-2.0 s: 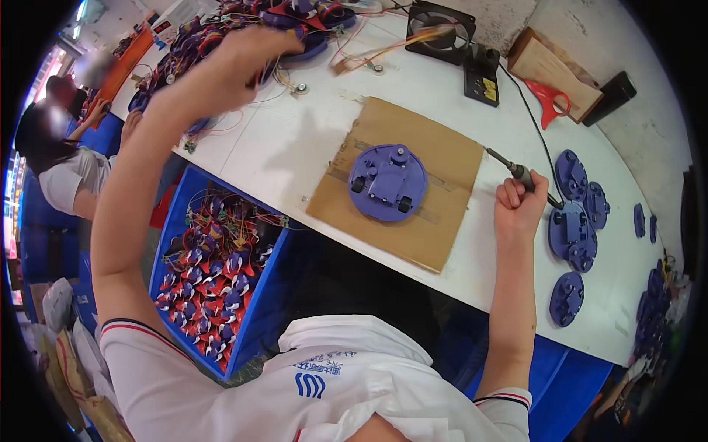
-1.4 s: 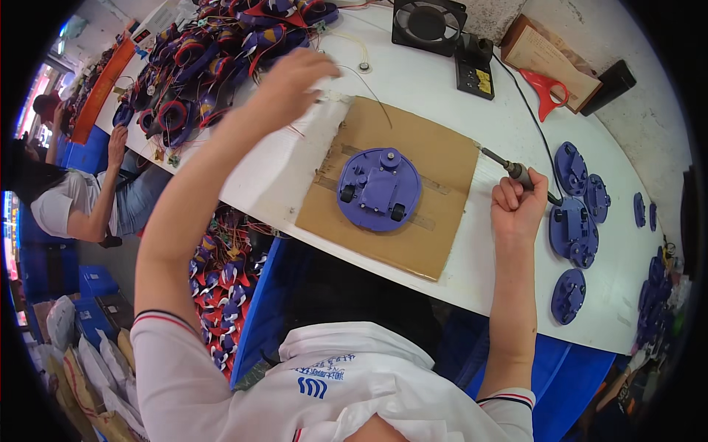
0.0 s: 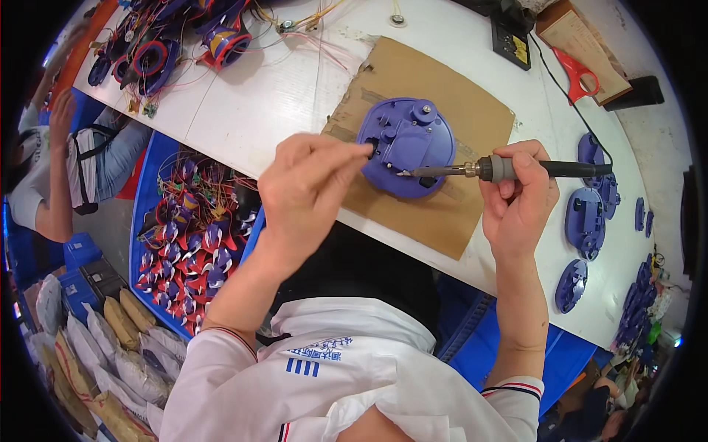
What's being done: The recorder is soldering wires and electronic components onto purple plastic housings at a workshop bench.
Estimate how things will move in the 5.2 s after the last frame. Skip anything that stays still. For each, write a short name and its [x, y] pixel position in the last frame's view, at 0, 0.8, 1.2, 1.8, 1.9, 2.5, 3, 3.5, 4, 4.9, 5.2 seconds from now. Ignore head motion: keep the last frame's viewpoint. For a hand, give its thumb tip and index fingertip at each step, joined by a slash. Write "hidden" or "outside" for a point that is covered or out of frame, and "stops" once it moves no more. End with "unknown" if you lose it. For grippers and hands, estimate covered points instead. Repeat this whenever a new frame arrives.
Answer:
soldering iron: [496, 169] [476, 168] [475, 168] [479, 168] [479, 168] [481, 168] [494, 163] [530, 156] [534, 164] [501, 152] [500, 150]
left hand: [351, 159]/[361, 147] [367, 179]/[363, 183] [369, 179]/[365, 184] [372, 177]/[368, 184] [372, 178]/[368, 183] [374, 177]/[370, 182] [371, 180]/[368, 179] [320, 13]/[316, 4] outside [400, 141]/[402, 143] [401, 141]/[404, 143]
right hand: [522, 154]/[505, 161] [500, 154]/[484, 160] [500, 153]/[483, 158] [504, 153]/[485, 159] [502, 153]/[485, 160] [504, 153]/[487, 160] [520, 152]/[500, 159] [553, 148]/[532, 151] [554, 156]/[540, 162] [523, 140]/[507, 148] [522, 140]/[506, 148]

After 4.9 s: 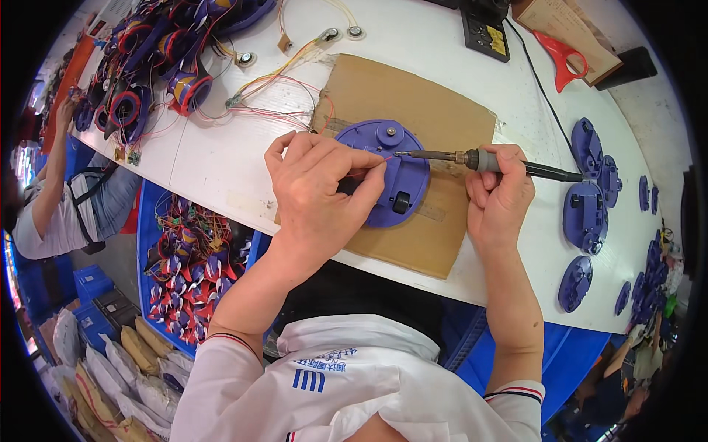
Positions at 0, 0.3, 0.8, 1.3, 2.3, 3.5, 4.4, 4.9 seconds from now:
soldering iron: [482, 160] [481, 159] [480, 160] [481, 159] [484, 159] [497, 158] [519, 155] [517, 155]
purple plastic wheeled base: [389, 173] [389, 173] [389, 173] [389, 173] [389, 173] [382, 169] [308, 127] [322, 123]
purple and red toy shell with wires: [190, 88] [190, 88] [190, 88] [190, 88] [190, 88] [190, 88] [186, 84] [296, 103]
left hand: [370, 166]/[370, 169] [372, 166]/[373, 169] [371, 165]/[372, 168] [376, 162]/[375, 165] [377, 162]/[376, 165] [392, 198]/[367, 119] [213, 79]/[161, 71] [329, 150]/[285, 67]
right hand: [505, 145]/[489, 155] [505, 144]/[488, 155] [504, 144]/[486, 154] [504, 145]/[488, 154] [508, 146]/[489, 154] [518, 147]/[499, 151] [540, 147]/[522, 150] [536, 147]/[520, 149]

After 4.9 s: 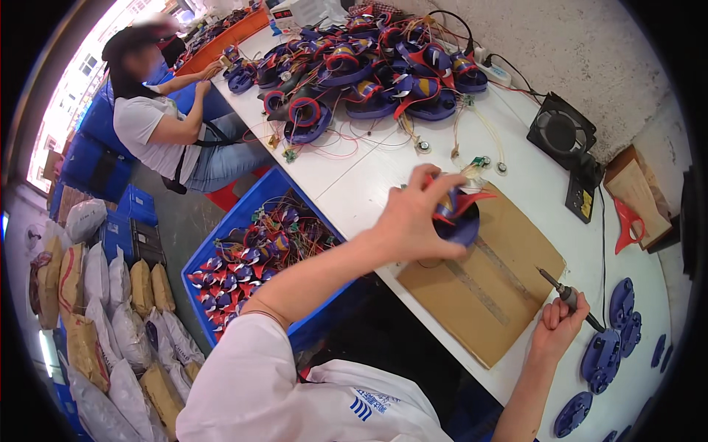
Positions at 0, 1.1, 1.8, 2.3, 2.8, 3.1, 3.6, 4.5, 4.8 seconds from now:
soldering iron: [569, 296] [555, 281] [569, 281] [569, 282] [570, 285] [574, 288] [582, 285] stops
purple plastic wheeled base: [572, 414] [572, 414] [581, 416] [464, 255] [481, 282] [497, 279] [488, 275] stops
purple and red toy shell with wires: hidden hidden hidden hidden hidden hidden hidden [327, 267] [310, 249]
left hand: [457, 246]/[457, 174] [582, 373]/[621, 347] [552, 436]/[591, 396] [448, 290]/[465, 215] [430, 317]/[471, 264] [481, 316]/[508, 255] [307, 216]/[305, 209] [347, 262]/[329, 239] [317, 259]/[310, 236]
right hand: [584, 293]/[572, 292] [567, 272]/[555, 285] [583, 279]/[571, 285] [582, 278]/[572, 283] [583, 282]/[572, 285] [586, 286]/[578, 294] [593, 283]/[584, 300] [592, 282]/[582, 298] [591, 283]/[581, 295]

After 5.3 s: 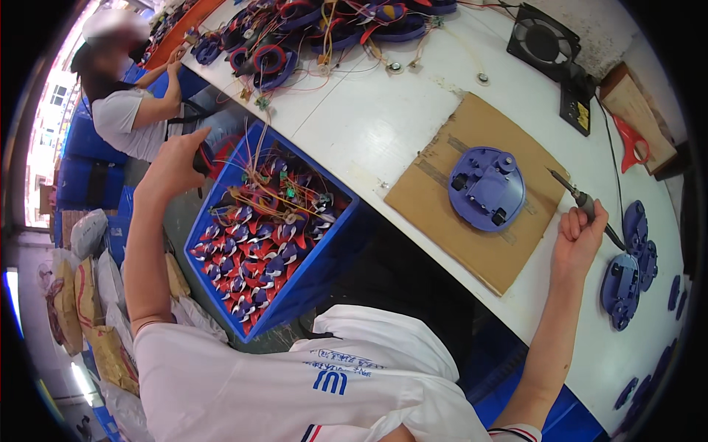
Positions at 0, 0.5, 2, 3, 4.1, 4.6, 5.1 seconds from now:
soldering iron: [585, 203] [580, 202] [583, 203] [569, 206] [561, 207] stops
purple and red toy shell with wires: [207, 159] [129, 23] [330, 74] stops
left hand: [195, 174]/[205, 118] [127, 35]/outside [485, 118]/[477, 90] [483, 160]/[490, 155] [485, 182]/[486, 182] stops
right hand: [598, 199]/[588, 207] [595, 198]/[582, 198] [595, 201]/[586, 204] [586, 201]/[572, 203] [579, 199]/[564, 201] [579, 198]/[563, 200] unknown

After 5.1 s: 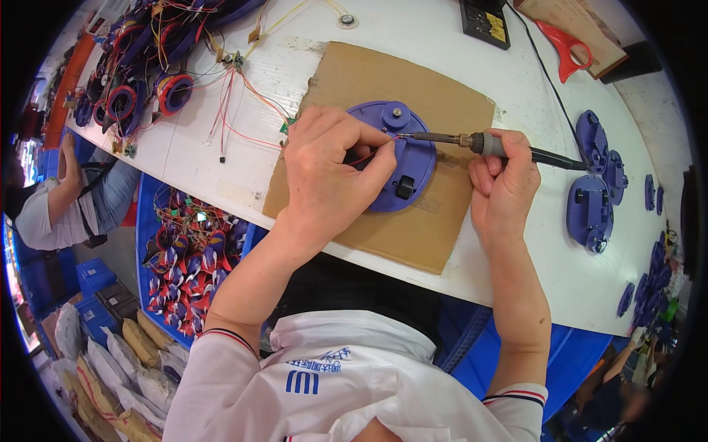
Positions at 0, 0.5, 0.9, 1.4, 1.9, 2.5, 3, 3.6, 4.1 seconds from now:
soldering iron: [488, 144] [490, 143] [489, 144] [493, 143] [503, 141] [505, 140] [504, 139] [511, 136] [468, 165]
left hand: [379, 144]/[377, 148] [380, 144]/[376, 148] [378, 142]/[375, 147] [382, 144]/[379, 141] [204, 138]/[199, 133] [184, 68]/[186, 59] [178, 73]/[189, 68] unknown

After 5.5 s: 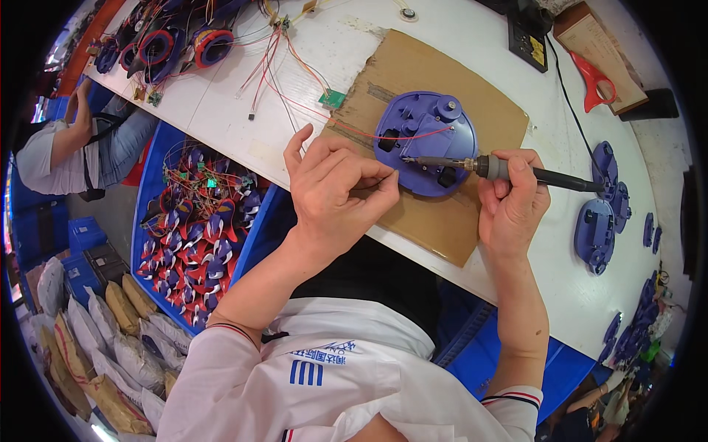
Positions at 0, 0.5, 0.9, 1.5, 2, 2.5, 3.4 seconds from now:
soldering iron: [492, 167] [495, 168] [496, 166] [495, 167] [512, 162] [516, 162] [548, 159]
left hand: [382, 174]/[379, 178] [383, 174]/[379, 180] [385, 173]/[381, 178] [387, 173]/[381, 178] [387, 173]/[381, 178] [386, 173]/[382, 174] [254, 42]/[222, 29]
right hand: [519, 153]/[500, 161] [519, 156]/[502, 163] [522, 154]/[505, 161] [521, 155]/[504, 160] [539, 153]/[520, 159] [543, 154]/[524, 157] [568, 156]/[549, 152]

